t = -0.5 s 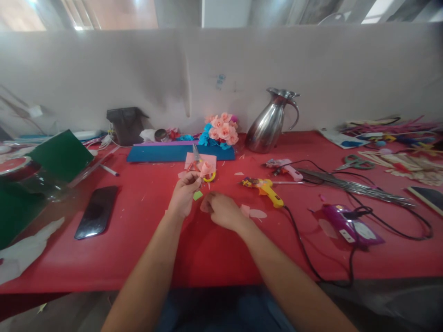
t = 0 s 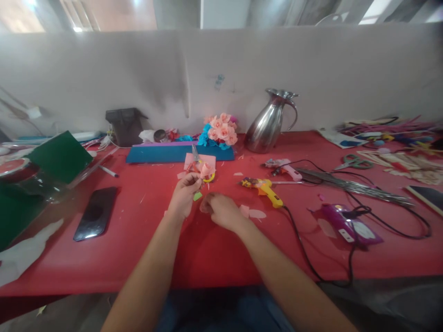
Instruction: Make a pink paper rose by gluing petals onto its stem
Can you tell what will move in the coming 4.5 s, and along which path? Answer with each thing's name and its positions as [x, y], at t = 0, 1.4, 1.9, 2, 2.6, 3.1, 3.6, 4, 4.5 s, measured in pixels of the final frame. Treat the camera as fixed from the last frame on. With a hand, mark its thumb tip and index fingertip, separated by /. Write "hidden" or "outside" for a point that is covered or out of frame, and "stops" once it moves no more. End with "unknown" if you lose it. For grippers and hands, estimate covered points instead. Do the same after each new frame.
pink paper rose on stem: [202, 171] [193, 170] [195, 170] [196, 171] [196, 172] [199, 172] [202, 174] [196, 170] [189, 168]
pink paper petal: [205, 206] [204, 202] [207, 191] [208, 192] [209, 190] [210, 191] [216, 185] [212, 187] [197, 185]
left hand: [204, 181]/[202, 180] [205, 184]/[203, 184] [211, 184]/[209, 187] [211, 184]/[209, 188] [211, 188]/[206, 189] [209, 193]/[208, 190] [202, 196]/[205, 195] [209, 188]/[212, 183] [203, 182]/[201, 184]
right hand: [211, 209]/[206, 210] [204, 199]/[206, 203] [210, 187]/[213, 195] [210, 186]/[213, 194] [211, 187]/[214, 193] [211, 188]/[214, 193] [216, 182]/[220, 189] [215, 183]/[217, 190] [206, 206]/[204, 199]

